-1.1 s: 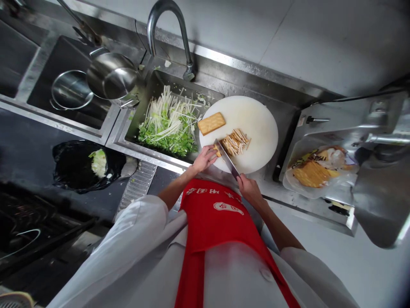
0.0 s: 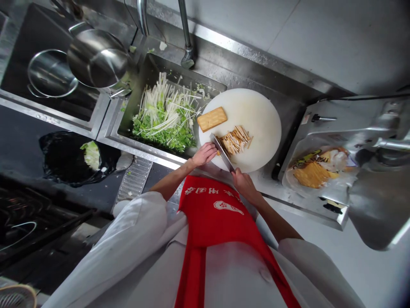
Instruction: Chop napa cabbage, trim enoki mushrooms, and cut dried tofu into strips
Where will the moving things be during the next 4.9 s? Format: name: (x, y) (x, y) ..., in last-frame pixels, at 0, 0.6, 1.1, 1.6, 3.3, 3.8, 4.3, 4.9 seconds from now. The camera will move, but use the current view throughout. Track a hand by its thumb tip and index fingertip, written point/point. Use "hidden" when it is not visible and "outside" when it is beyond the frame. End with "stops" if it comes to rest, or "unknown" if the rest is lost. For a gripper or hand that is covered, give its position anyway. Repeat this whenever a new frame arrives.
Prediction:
steel cleaver: (225, 156) (227, 158) (225, 157) (227, 154) (272, 161) (225, 157) (231, 153) (231, 149)
dried tofu block: (212, 119) (212, 119) (212, 119) (212, 119) (212, 119) (210, 115) (216, 144) (211, 146)
left hand: (215, 155)/(218, 153) (215, 154)/(218, 152) (215, 154)/(218, 152) (216, 154)/(219, 151) (226, 130)/(225, 119) (211, 125)/(211, 105) (220, 149)/(219, 139) (222, 145)/(222, 147)
right hand: (233, 174)/(234, 176) (237, 177)/(239, 180) (235, 176)/(237, 179) (238, 171)/(239, 173) (271, 179)/(269, 182) (236, 173)/(235, 174) (238, 174)/(238, 174) (240, 169)/(241, 169)

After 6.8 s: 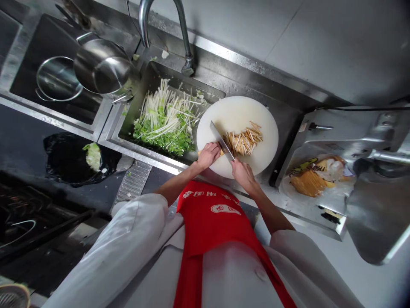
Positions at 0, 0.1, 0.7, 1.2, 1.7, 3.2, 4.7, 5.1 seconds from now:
left hand: (221, 151)/(220, 153) (221, 151)/(220, 153) (220, 151)/(221, 153) (217, 159)/(217, 149) (224, 151)/(224, 152) (222, 153)/(223, 153) (219, 154)/(220, 155) (218, 154)/(218, 155)

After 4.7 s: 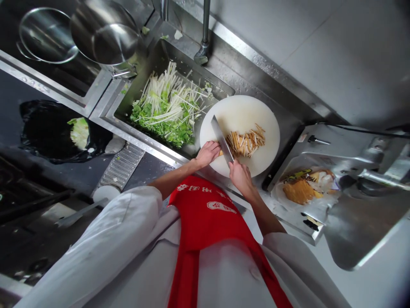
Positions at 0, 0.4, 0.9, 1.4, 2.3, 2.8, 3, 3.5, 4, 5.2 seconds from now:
steel cleaver: (223, 141) (222, 139) (220, 142) (217, 139) (215, 139) (218, 139) (220, 141) (219, 139) (219, 138) (214, 140)
right hand: (229, 162)/(231, 164) (228, 161)/(229, 162) (226, 162)/(228, 164) (224, 161)/(225, 163) (221, 160)/(222, 161) (225, 161)/(225, 161) (227, 164)/(229, 164) (226, 162)/(227, 163) (225, 161)/(226, 162) (222, 162)/(223, 164)

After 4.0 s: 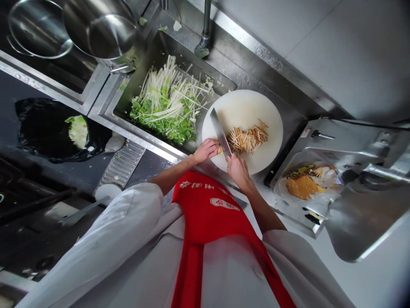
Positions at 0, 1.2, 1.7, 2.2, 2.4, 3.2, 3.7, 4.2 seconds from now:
steel cleaver: (222, 135) (217, 137) (215, 134) (216, 136) (215, 134) (212, 137) (225, 134) (213, 137)
left hand: (218, 151)/(219, 150) (217, 152)/(217, 152) (216, 153)/(217, 152) (216, 153)/(217, 151) (216, 154)/(217, 151) (213, 152)/(215, 151) (209, 151)/(211, 151) (213, 152)/(215, 152)
right hand: (228, 158)/(229, 159) (225, 159)/(226, 161) (223, 155)/(224, 157) (224, 159)/(226, 161) (222, 156)/(224, 158) (220, 159)/(223, 160) (230, 158)/(233, 159) (220, 160)/(223, 161)

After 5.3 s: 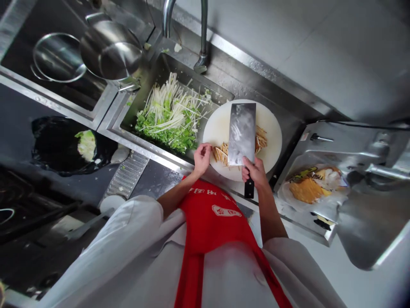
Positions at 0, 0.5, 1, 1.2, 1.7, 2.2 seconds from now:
steel cleaver: (243, 139) (260, 145) (284, 177) (281, 182) (278, 189) (279, 195)
left hand: (213, 146)/(216, 147) (230, 137)/(244, 148) (232, 143)/(218, 140) (248, 146)/(230, 137) (240, 153)/(236, 142) (253, 149)/(247, 142)
right hand: (240, 156)/(244, 162) (256, 161)/(256, 165) (279, 187)/(274, 188) (277, 192)/(272, 193) (275, 200)/(269, 199) (277, 207)/(268, 205)

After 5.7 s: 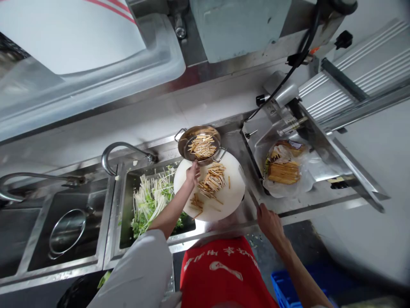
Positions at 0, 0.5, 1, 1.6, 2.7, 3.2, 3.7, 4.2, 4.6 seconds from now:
steel cleaver: (249, 188) (244, 187) (249, 193) (218, 190) (231, 172) (238, 206) (208, 199) (199, 157) (226, 191)
pile of dried tofu strips: (212, 180) (216, 182) (212, 187) (213, 188) (198, 147) stops
right hand: (258, 211)/(258, 215) (254, 210)/(255, 212) (252, 206)/(256, 213) (214, 208)/(217, 212) (228, 183)/(236, 190) (237, 221)/(242, 231) (205, 220)/(206, 225) (196, 176)/(198, 178) (229, 212)/(230, 216)

